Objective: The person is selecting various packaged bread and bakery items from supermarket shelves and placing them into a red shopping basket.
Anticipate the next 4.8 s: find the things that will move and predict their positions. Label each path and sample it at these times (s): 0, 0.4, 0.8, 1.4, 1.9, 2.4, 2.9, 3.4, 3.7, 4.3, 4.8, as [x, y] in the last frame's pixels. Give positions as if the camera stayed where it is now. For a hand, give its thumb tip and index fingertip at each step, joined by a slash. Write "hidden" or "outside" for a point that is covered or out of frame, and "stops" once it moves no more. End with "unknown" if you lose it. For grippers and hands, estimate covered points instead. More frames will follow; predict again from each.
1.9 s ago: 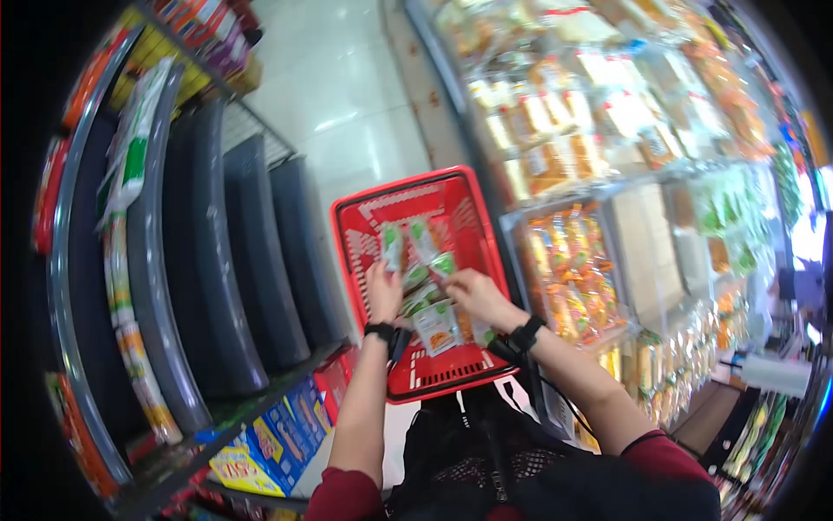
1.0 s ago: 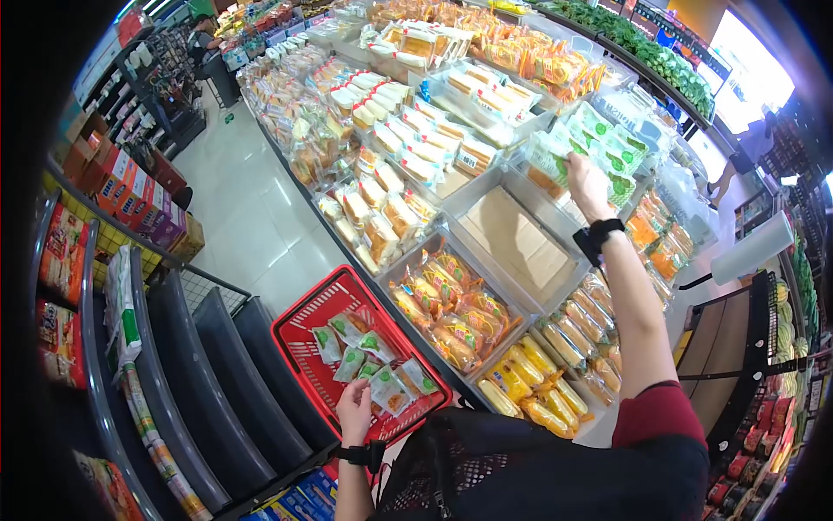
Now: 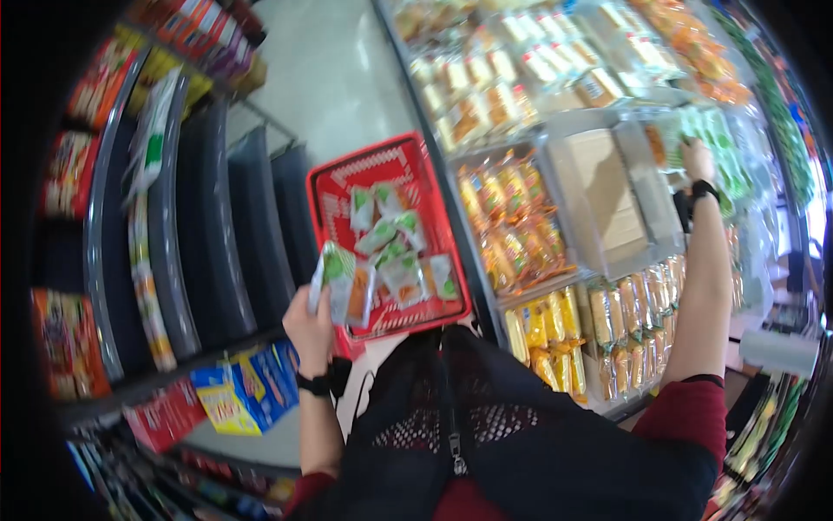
green and white pastry packet: [344, 284] [305, 309] [325, 311] [371, 270] [397, 287] [397, 287] [397, 287] [397, 287] [397, 287] hidden hidden
green and white pastry packet: [668, 143] [672, 138] [410, 274] [418, 264] [440, 267] [440, 267] [440, 267] [440, 267] [440, 267] hidden hidden
green and white pastry packet: hidden [695, 200] [695, 200] [695, 200] [711, 170] [718, 167] [517, 281] [329, 285] [316, 282] [383, 248] [395, 258]
green and white pastry packet: hidden hidden [681, 130] [681, 130] [681, 130] [681, 130] [681, 130] [678, 137] [690, 118] [417, 277] [439, 264]
left hand: [323, 291]/[318, 289] [320, 297]/[314, 298] [347, 304]/[342, 305] [370, 285]/[370, 281] [373, 286]/[357, 268] [395, 251]/[390, 231] [519, 250]/[533, 213] [313, 288]/[306, 291] [293, 286]/[284, 285] [354, 261]/[351, 249] [361, 261]/[353, 245]
right hand: [677, 141]/[686, 142] [697, 156]/[696, 143] [418, 274]/[421, 270] [426, 280]/[428, 275] [722, 174]/[745, 170] [742, 167]/[744, 167] [619, 240]/[617, 222] [697, 139]/[699, 140] [720, 128]/[719, 122] [414, 277]/[414, 266] [483, 248]/[477, 238]

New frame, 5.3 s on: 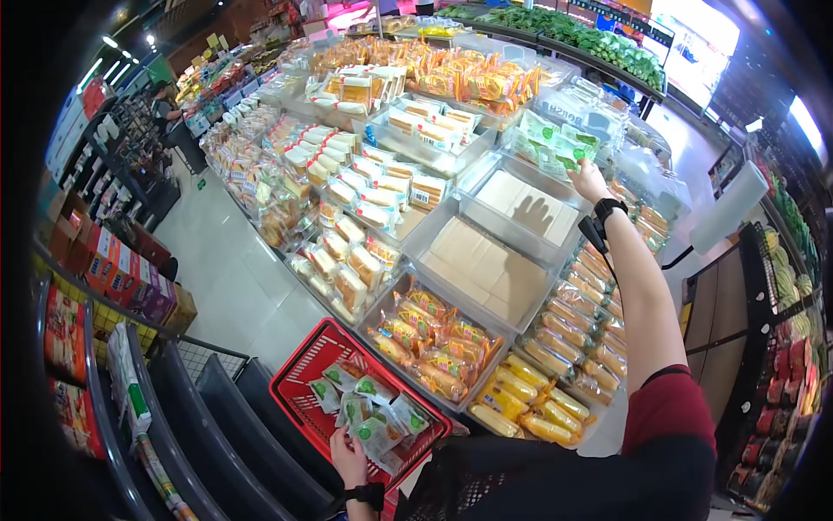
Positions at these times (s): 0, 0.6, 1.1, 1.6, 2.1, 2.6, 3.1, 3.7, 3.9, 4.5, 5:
green and white pastry packet: [569, 156] [571, 150] [458, 394] [341, 417] [316, 462] [322, 448] [308, 441] [357, 412] hidden hidden hidden
green and white pastry packet: hidden [541, 143] [541, 143] [533, 137] [543, 146] [429, 392] [404, 445] [407, 432] stops
green and white pastry packet: hidden hidden hidden hidden hidden hidden hidden [566, 158] [567, 155] [564, 148] [487, 299]
left hand: [354, 438]/[346, 429] [373, 433]/[368, 421] [433, 406]/[400, 364] [325, 436]/[319, 441] [295, 479]/[293, 482] [309, 459]/[307, 461] [298, 454]/[297, 456] [345, 426]/[338, 418] [344, 430]/[334, 422] [347, 402]/[342, 395] [436, 333]/[422, 296]
right hand: [564, 173]/[575, 163] [585, 141]/[588, 142] [480, 364]/[472, 353] [525, 154]/[533, 138] [559, 134]/[560, 133] [440, 383]/[441, 376] [410, 468]/[414, 461] [556, 204]/[554, 201] [576, 163]/[582, 148] [576, 139]/[577, 137] [480, 293]/[474, 282]

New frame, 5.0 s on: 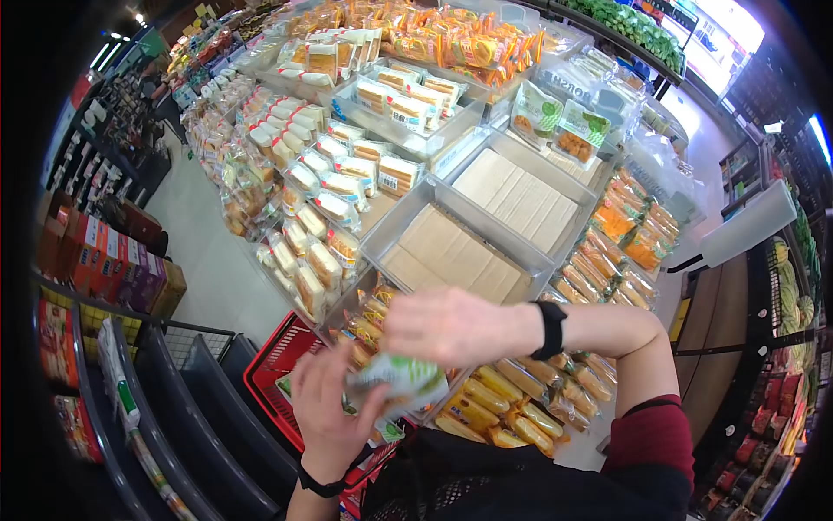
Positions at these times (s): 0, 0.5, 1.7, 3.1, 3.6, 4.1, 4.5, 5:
green and white pastry packet: [398, 383] [302, 395] [285, 458] hidden hidden [310, 466] [307, 468] [284, 490]
green and white pastry packet: [581, 133] [576, 135] [332, 458] [359, 450] stops
green and white pastry packet: [535, 113] [535, 113] [535, 113] [526, 120] [551, 114] [375, 445] [371, 450] [365, 435]
left hand: [361, 384]/[336, 352] [283, 423]/[279, 428] [278, 462]/[275, 463] [305, 467]/[305, 465] [311, 475]/[310, 472] [313, 486]/[311, 481] [338, 473]/[312, 464] [284, 497]/[286, 493]
right hand: [410, 349]/[400, 338] [583, 126]/[589, 105] [347, 452]/[346, 449] [536, 122]/[551, 113] [572, 117]/[568, 111] [365, 464]/[364, 458] [373, 476]/[369, 467] [371, 485]/[364, 471]

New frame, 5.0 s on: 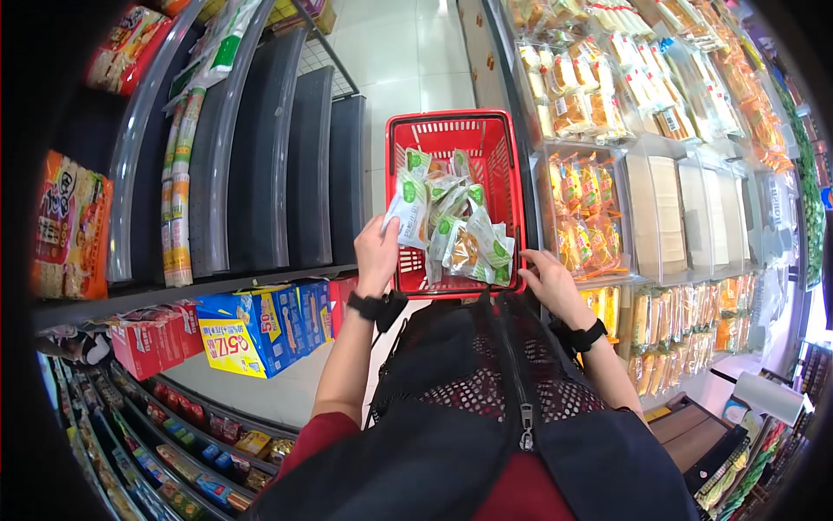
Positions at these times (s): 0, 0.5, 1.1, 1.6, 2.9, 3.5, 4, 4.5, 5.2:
green and white pastry packet: [409, 211] [583, 195] [693, 155] [685, 160] [699, 162] stops
green and white pastry packet: [454, 245] [454, 245] [454, 245] [454, 245] [454, 245] [454, 245] [454, 245] [486, 252] [489, 236]
green and white pastry packet: [491, 242] [491, 242] [491, 242] [491, 242] [523, 216] [712, 176] [673, 156] [675, 164] [675, 164]
left hand: [393, 220]/[392, 219] [580, 224]/[579, 214] [437, 220]/[440, 213] [441, 238]/[442, 232] [518, 211]/[531, 204] [466, 193]/[461, 166] [444, 223]/[444, 206] [458, 250]/[441, 232] [455, 238]/[451, 242]
right hand: [520, 273]/[523, 254] [583, 227]/[594, 192] [704, 157]/[700, 157] [686, 176]/[698, 178] [553, 265]/[574, 211] [733, 196]/[720, 196] [674, 167]/[671, 173] [694, 234]/[694, 221] [577, 272]/[572, 261]

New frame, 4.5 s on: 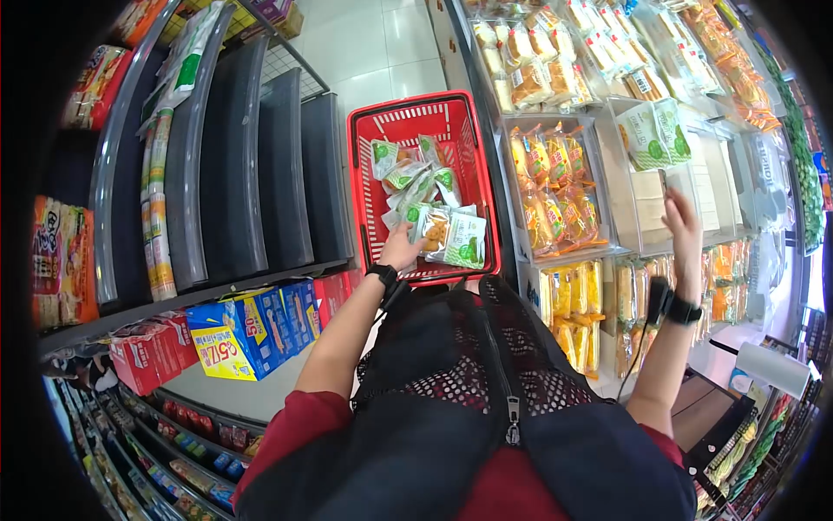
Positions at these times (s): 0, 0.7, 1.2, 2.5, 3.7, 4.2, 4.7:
green and white pastry packet: [453, 238] [452, 222] [551, 181] [643, 116] [643, 124] stops
green and white pastry packet: hidden hidden hidden [415, 216] [415, 216] [415, 221] [471, 181]
left hand: [423, 239]/[406, 223] [416, 228]/[413, 232] [469, 208]/[471, 201] [392, 230]/[394, 227] [419, 230]/[399, 214] [398, 224]/[397, 221] [439, 197]/[440, 191]
right hand: [668, 202]/[668, 188] [534, 252]/[530, 241] [588, 192]/[574, 188] [662, 134]/[659, 126] [619, 256]/[616, 248] [570, 263]/[569, 257] [496, 228]/[511, 172]

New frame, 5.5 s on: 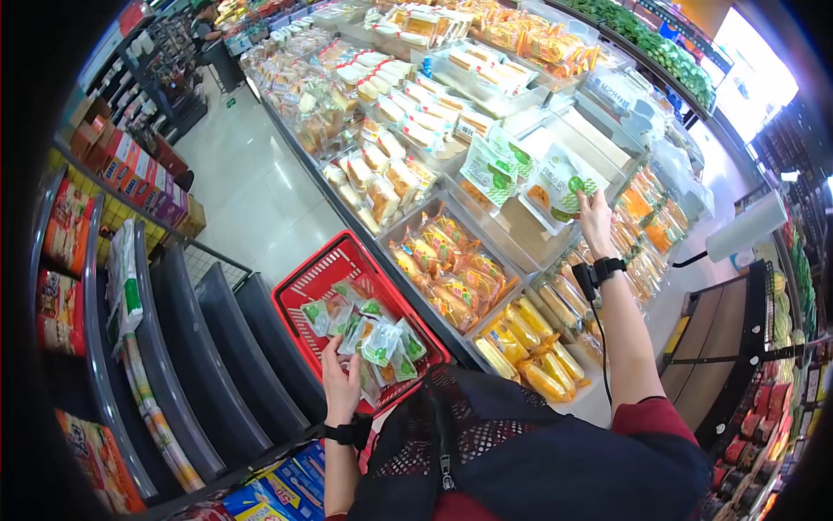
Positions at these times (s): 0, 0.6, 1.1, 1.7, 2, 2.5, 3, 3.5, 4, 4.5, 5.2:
green and white pastry packet: [379, 343] [379, 343] [364, 360] [361, 350] [330, 341] [490, 214] [530, 217] [537, 224] [525, 240] [527, 212] hidden
green and white pastry packet: [561, 188] [549, 206] [541, 224] [541, 224] [541, 224] hidden hidden hidden hidden hidden hidden
green and white pastry packet: hidden hidden hidden hidden hidden hidden [362, 380] [363, 389] [352, 392] [408, 319] [545, 210]
left hand: [355, 356]/[339, 338] [378, 377]/[369, 367] [379, 368]/[382, 372] [384, 354]/[389, 359] [376, 338]/[384, 336] [380, 352]/[385, 341] [346, 379]/[346, 376] [362, 388]/[350, 386] [346, 389]/[340, 388] [387, 340]/[386, 333] [358, 364]/[345, 341]
right hand: [578, 192]/[584, 194] [561, 209]/[575, 204] [564, 295]/[580, 270] [473, 347]/[468, 336] [412, 355]/[414, 333] [525, 209]/[518, 209] [552, 203]/[546, 199] [541, 245]/[548, 225] [542, 245]/[553, 210] [414, 348]/[401, 312] [561, 205]/[562, 207]

